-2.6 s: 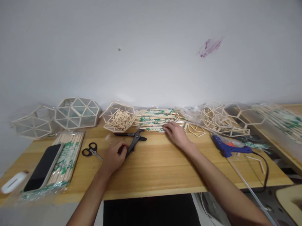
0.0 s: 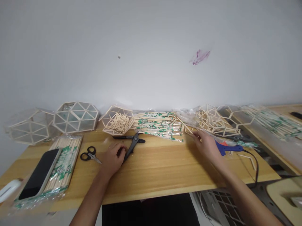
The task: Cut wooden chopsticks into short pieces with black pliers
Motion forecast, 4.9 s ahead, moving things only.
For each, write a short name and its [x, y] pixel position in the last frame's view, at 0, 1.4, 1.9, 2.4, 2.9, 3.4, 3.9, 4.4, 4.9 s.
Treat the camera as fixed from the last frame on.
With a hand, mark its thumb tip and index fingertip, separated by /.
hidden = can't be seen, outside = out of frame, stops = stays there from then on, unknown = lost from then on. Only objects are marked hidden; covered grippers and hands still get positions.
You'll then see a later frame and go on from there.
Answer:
black pliers: [133, 144] [128, 143] [123, 144] stops
pair of bare wooden chopsticks: [186, 127] [193, 136] stops
left hand: [124, 148]/[125, 149] [123, 151]/[126, 147] [144, 164]/[135, 151] [161, 161]/[157, 148] [181, 173]/[182, 161] outside/[226, 201] [196, 163]/[188, 147] [189, 164]/[186, 156] [195, 196]/[190, 194]
right hand: [193, 135]/[191, 136] [162, 135]/[160, 137] [160, 137]/[158, 138] [165, 132]/[164, 133] [179, 120]/[174, 125] [164, 123]/[161, 130] [162, 123]/[161, 130] [161, 137]/[161, 135] [160, 135]/[158, 137]

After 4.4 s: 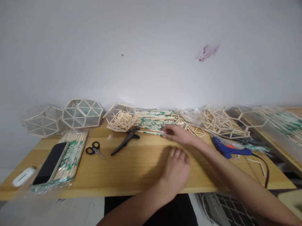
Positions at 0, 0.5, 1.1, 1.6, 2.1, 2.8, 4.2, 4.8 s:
left hand: [191, 164]/[188, 156] [195, 197]/[191, 195] outside [143, 165]/[136, 153] outside [121, 120]/[124, 118] [124, 118]/[127, 119] [156, 144]/[157, 141]
right hand: [163, 136]/[163, 134] [162, 134]/[160, 135] [163, 140]/[158, 143] [169, 154]/[161, 146] [170, 161]/[163, 154] [157, 139]/[155, 138] [165, 134]/[173, 133] [163, 130]/[169, 132]

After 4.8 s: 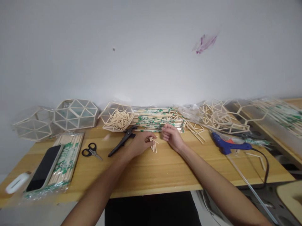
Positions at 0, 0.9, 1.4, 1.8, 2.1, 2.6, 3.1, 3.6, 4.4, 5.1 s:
blue hot glue gun: [224, 145] [224, 145] [224, 145] [227, 145] [227, 145] [226, 144] [234, 147] [250, 151] [189, 158] [185, 163]
long translucent glue stick: hidden hidden hidden hidden hidden hidden hidden [214, 129] [156, 138] [150, 142]
left hand: [155, 142]/[156, 139] [146, 143]/[149, 144] [127, 161]/[128, 160] [128, 160]/[129, 159] [128, 159]/[129, 158] [128, 159]/[129, 158] [128, 159]/[128, 158] [136, 160]/[137, 159] [167, 153]/[168, 151] [163, 158]/[162, 158]
right hand: [161, 129]/[167, 130] [159, 141]/[156, 141] [183, 137]/[177, 133] [235, 149]/[226, 139] [236, 150]/[228, 141] [236, 150]/[228, 141] [234, 151]/[232, 144] [235, 153]/[233, 149] [185, 164]/[181, 163] [181, 169]/[178, 162]

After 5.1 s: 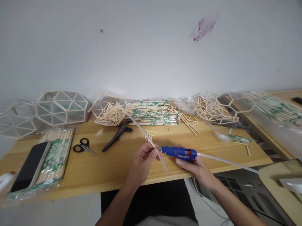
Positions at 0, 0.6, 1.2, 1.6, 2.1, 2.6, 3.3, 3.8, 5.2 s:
blue hot glue gun: [180, 154] [181, 159] [177, 160] [176, 159] [177, 160] [176, 160] [175, 159] [179, 164] [179, 162]
long translucent glue stick: [145, 134] [146, 134] [145, 133] [146, 133] [146, 130] [144, 124] [140, 122] [146, 142] [149, 143]
left hand: [158, 149]/[158, 150] [157, 151]/[161, 149] [155, 149]/[157, 154] [155, 149]/[157, 152] [154, 151]/[156, 152] [152, 155]/[155, 153] [153, 156]/[155, 153] [156, 157]/[157, 164] [157, 157]/[159, 162]
right hand: [175, 159]/[173, 152] [175, 163]/[174, 162] [171, 165]/[172, 167] [171, 164]/[173, 172] [173, 165]/[171, 169] [174, 166]/[170, 171] [175, 163]/[170, 170] [175, 170]/[173, 173] [173, 167]/[174, 165]

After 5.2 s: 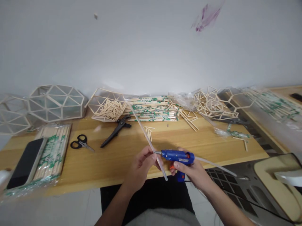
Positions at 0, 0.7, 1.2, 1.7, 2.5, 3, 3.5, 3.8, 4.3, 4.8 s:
blue hot glue gun: [178, 158] [181, 158] [182, 156] [203, 118] [198, 123] [195, 124] [196, 125] [196, 124] [200, 117] [230, 102]
long translucent glue stick: [148, 139] [146, 143] [149, 144] [188, 120] [183, 123] [182, 122] [182, 122] [182, 122] [185, 121] [187, 119]
left hand: [157, 153]/[158, 158] [159, 159]/[161, 165] [160, 163]/[162, 164] [147, 159]/[146, 166] stops
right hand: [172, 163]/[173, 160] [177, 162]/[179, 161] [182, 156]/[180, 159] [202, 114]/[204, 122] [203, 121]/[201, 126] [196, 128]/[198, 125] [201, 131]/[200, 128] [201, 128]/[199, 129] [204, 124]/[205, 121] [230, 109]/[233, 110]

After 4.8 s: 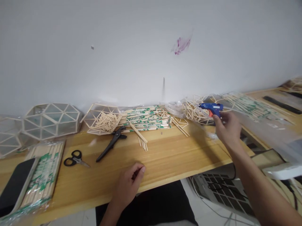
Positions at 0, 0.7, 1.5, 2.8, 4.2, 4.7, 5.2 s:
black pliers: [112, 144] [112, 144] [112, 144] [114, 139] [111, 151] [99, 158] [116, 147]
blue hot glue gun: [213, 109] [189, 118] [188, 120] [189, 128] stops
pair of wooden chopsticks: [138, 132] [138, 132] [138, 132] [137, 130] [143, 132] [149, 134] [149, 134]
left hand: [144, 168]/[145, 174] [144, 168]/[144, 173] [144, 167]/[145, 173] [116, 155]/[117, 154] [112, 159]/[111, 154] [96, 159]/[102, 152] [122, 151]/[121, 147]
right hand: [213, 114]/[216, 115] [194, 124]/[193, 121] [191, 125]/[193, 122] [148, 135]/[142, 132] [151, 136]/[144, 131] [134, 143]/[127, 144] [131, 143]/[131, 144]

